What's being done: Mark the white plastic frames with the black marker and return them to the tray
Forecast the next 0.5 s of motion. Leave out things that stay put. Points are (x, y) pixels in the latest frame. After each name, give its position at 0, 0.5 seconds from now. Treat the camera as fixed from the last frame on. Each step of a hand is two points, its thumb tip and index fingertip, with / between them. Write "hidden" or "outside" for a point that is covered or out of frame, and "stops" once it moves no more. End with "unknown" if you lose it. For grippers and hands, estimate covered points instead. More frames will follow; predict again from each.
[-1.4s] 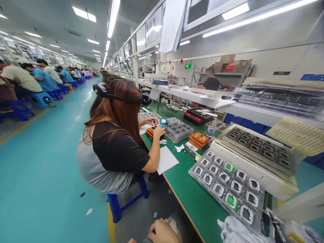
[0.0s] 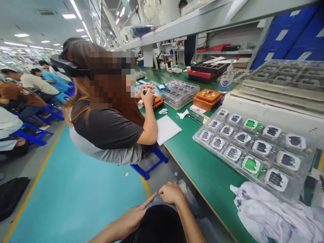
left hand: (150, 219)/(161, 206) (151, 210)/(157, 209)

